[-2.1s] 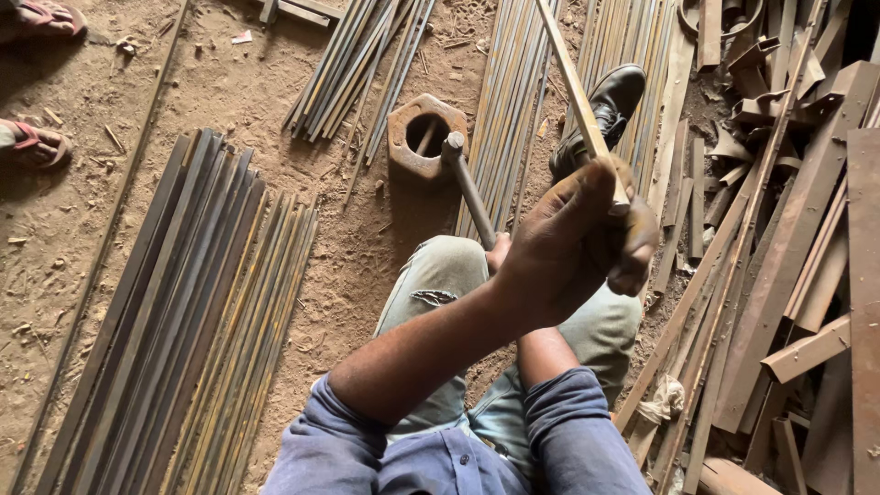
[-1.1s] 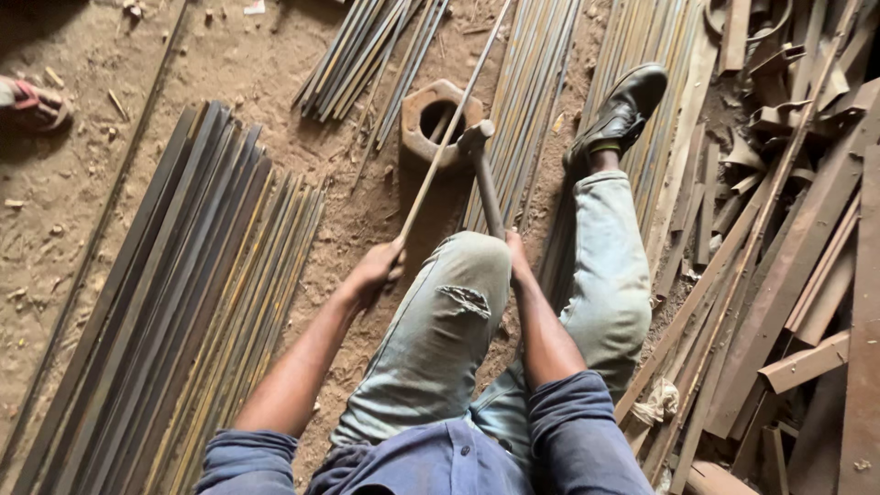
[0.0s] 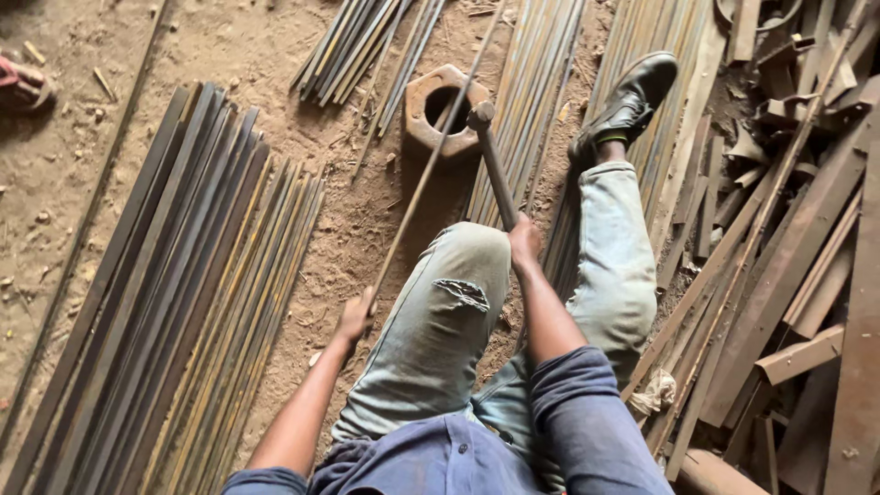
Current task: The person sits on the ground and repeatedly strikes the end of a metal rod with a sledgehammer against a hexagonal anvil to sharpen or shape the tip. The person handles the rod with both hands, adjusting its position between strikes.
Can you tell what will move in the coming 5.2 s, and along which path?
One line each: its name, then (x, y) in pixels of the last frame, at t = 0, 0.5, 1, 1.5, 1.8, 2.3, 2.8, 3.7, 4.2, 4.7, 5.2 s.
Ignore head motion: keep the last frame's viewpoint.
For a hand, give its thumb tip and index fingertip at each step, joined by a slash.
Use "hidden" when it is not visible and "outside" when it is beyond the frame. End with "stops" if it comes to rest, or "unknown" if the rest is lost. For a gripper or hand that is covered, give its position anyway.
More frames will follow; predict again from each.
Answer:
sledgehammer: (494, 165) (487, 148) (485, 163) (484, 161) (480, 132) (491, 189) (499, 198) (536, 149) (493, 190) (501, 200) (502, 201)
thin square metal rod: (435, 158) (554, 93) (648, 62) (642, 60) (581, 59) (475, 81) (498, 62) (500, 57) (500, 61) (492, 92) (479, 117)
left hand: (370, 288)/(371, 314) (530, 192)/(571, 136) (633, 118)/(675, 138) (639, 98)/(659, 148) (567, 135)/(605, 138) (406, 239)/(408, 255) (419, 222)/(420, 239) (421, 220)/(420, 237) (423, 215)/(421, 231) (410, 235)/(408, 254) (397, 265)/(398, 283)
right hand: (502, 226)/(511, 223) (493, 232)/(508, 232) (496, 226)/(506, 232) (502, 222)/(507, 233) (502, 220)/(504, 233) (493, 241)/(504, 241) (494, 251)/(502, 248) (507, 218)/(516, 209) (505, 248)/(509, 237) (503, 258)/(513, 251) (508, 263)/(511, 254)

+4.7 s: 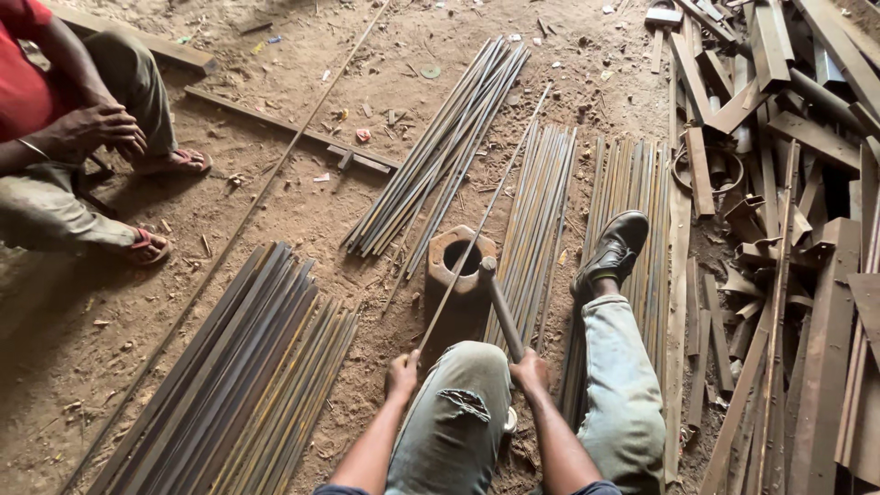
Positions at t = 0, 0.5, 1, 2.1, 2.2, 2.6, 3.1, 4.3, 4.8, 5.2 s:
sledgehammer: (502, 309) (503, 310) (502, 311) (478, 286) (479, 288) (478, 291) (472, 264) (484, 278) (462, 278) (468, 288)
thin square metal rod: (483, 223) (474, 241) (492, 248) (561, 189) (560, 191) (559, 190) (506, 208) (435, 251) (485, 227) (532, 193)
left hand: (420, 343)/(420, 362) (409, 371)/(411, 390) (447, 362)/(457, 357) (571, 257)/(599, 270) (570, 254)/(604, 270) (571, 236)/(603, 269) (500, 269)/(523, 277) (388, 362)/(389, 387) (469, 305)/(504, 285) (539, 242)/(575, 234)
right hand: (510, 363)/(519, 357) (514, 368)/(517, 360) (514, 367)/(519, 360) (484, 350)/(490, 347) (483, 349)/(489, 346) (479, 339)/(485, 339) (476, 339)/(480, 340) (492, 336)/(497, 336) (481, 344)/(491, 340) (481, 345)/(491, 341)

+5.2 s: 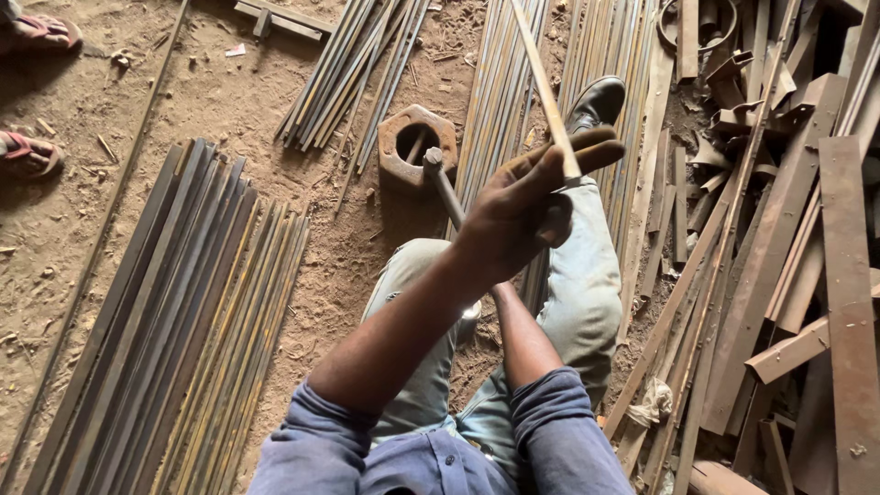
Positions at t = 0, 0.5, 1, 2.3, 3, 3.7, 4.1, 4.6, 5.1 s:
sledgehammer: (447, 193) (447, 192) (451, 194) (465, 204) (492, 122) (460, 137) (465, 204) (470, 202) (473, 199)
thin square metal rod: (542, 83) (553, 68) (556, 67) (445, 106) (385, 209) (325, 300) (344, 282) (89, 207) (258, 40)
left hand: (548, 153)/(592, 140) (551, 121)/(581, 180) (561, 140)/(604, 146) (408, 202)/(407, 208) (329, 309)/(330, 314) (295, 339)/(295, 337) (317, 325)/(310, 326) (132, 140)/(133, 161) (292, 90)/(286, 73)
right hand: (462, 252)/(472, 247) (463, 254)/(471, 249) (463, 251)/(469, 245) (468, 262)/(477, 264) (495, 191)/(489, 202) (471, 184)/(477, 200) (480, 257)/(488, 247) (483, 257)/(492, 248) (487, 259)/(493, 248)

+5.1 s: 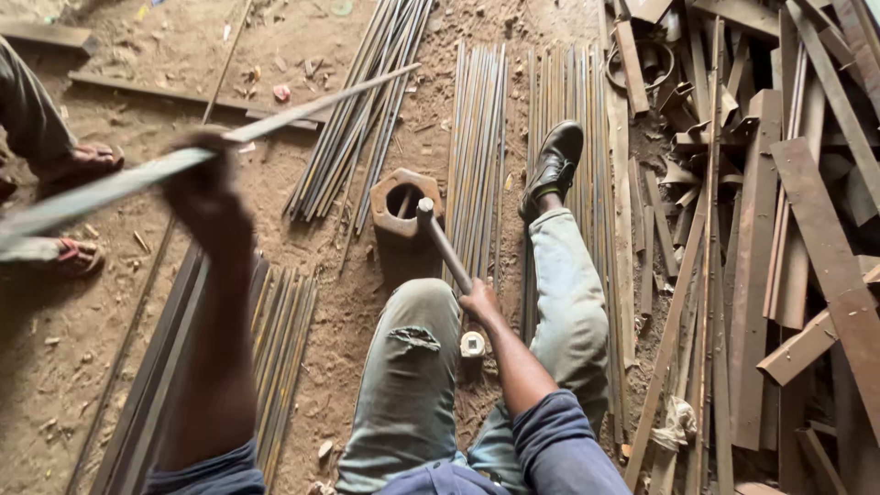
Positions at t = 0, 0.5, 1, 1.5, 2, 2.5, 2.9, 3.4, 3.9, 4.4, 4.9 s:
sledgehammer: (444, 246) (445, 258) (416, 227) (419, 234) (434, 253) (436, 205) (412, 186) (436, 253) (439, 255) (437, 240) (434, 236)
thin square metal rod: (220, 142) (421, 224) (453, 193) (450, 182) (381, 263) (374, 275) (351, 346) (359, 350) (383, 299) (290, 397) (303, 371)
left hand: (251, 175)/(246, 163) (412, 238)/(410, 198) (442, 199)/(480, 207) (438, 177)/(480, 208) (381, 278)/(384, 287) (316, 427)/(317, 448) outside outside (376, 336)/(369, 337) (302, 381)/(294, 387) (234, 432)/(226, 443)
right hand: (466, 300)/(471, 289) (454, 290)/(462, 287) (447, 282)/(447, 276) (448, 283)/(447, 283) (465, 292)/(459, 295) (445, 273)/(455, 272) (440, 243)/(448, 229) (462, 301)/(471, 285) (460, 306)/(476, 298) (463, 291)/(471, 282) (465, 286)/(472, 284)

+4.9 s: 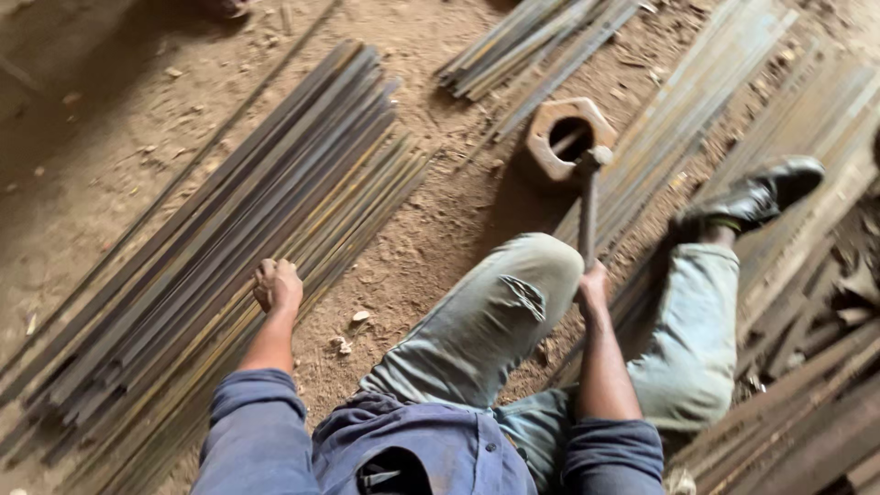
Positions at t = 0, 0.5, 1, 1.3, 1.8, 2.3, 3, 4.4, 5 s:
sledgehammer: (590, 209) (534, 246) (524, 262) (505, 280) (517, 264) (544, 285) (616, 315) hidden (525, 251)
thin square metal rod: (362, 255) (373, 250) (384, 245) stops
thin square metal rod: hidden hidden (645, 256) (641, 250) (684, 217) (692, 94) (818, 83) (673, 126) (864, 98)
left hand: (290, 259)/(278, 264) (515, 173)/(512, 167) (599, 331)/(588, 324) (573, 356)/(566, 350) (620, 284)/(615, 286) (561, 166)/(566, 140) (770, 136)/(775, 67) (590, 189)/(588, 205) (831, 138)/(841, 186)
right hand: (566, 264)/(571, 265) (502, 299)/(508, 291) (491, 320)/(503, 314) (480, 327)/(494, 319) (482, 328)/(496, 316) (542, 301)/(564, 297) (700, 174)/(781, 121) (528, 305)/(543, 291) (529, 297)/(529, 288)

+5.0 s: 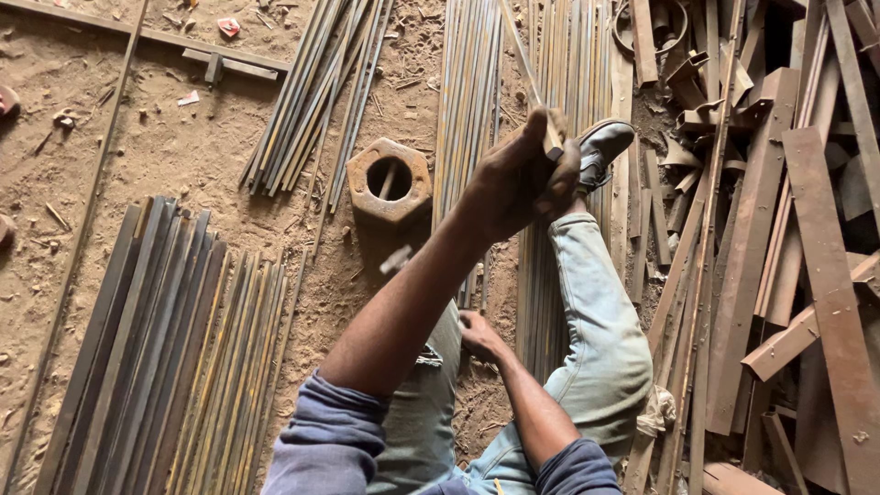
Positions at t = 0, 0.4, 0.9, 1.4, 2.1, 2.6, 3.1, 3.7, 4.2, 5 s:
sledgehammer: (419, 282) (460, 266) (483, 226) (424, 165) (426, 199) (432, 204) (447, 222) (456, 132) (442, 216) (429, 225)
thin square metal rod: (527, 69) (454, 107) (400, 162) (393, 186) (436, 145) (475, 110) (412, 167) (378, 225) (370, 241) (468, 110)
left hand: (527, 110)/(558, 146) (440, 189)/(440, 190) (363, 285)/(362, 292) (346, 332)/(347, 341) (439, 212)/(456, 228) (476, 134)/(509, 146) (416, 218)/(415, 232) (334, 405)/(333, 401) (349, 358)/(349, 356) (482, 173)/(525, 179)
right hand: (447, 319)/(445, 309) (475, 300)/(467, 307) (500, 270)/(490, 272) (448, 207)/(448, 194) (457, 266)/(463, 258) (464, 268)/(468, 266) (466, 264)/(469, 283) (470, 202)/(460, 217) (466, 266)/(470, 258) (468, 268)/(467, 276)

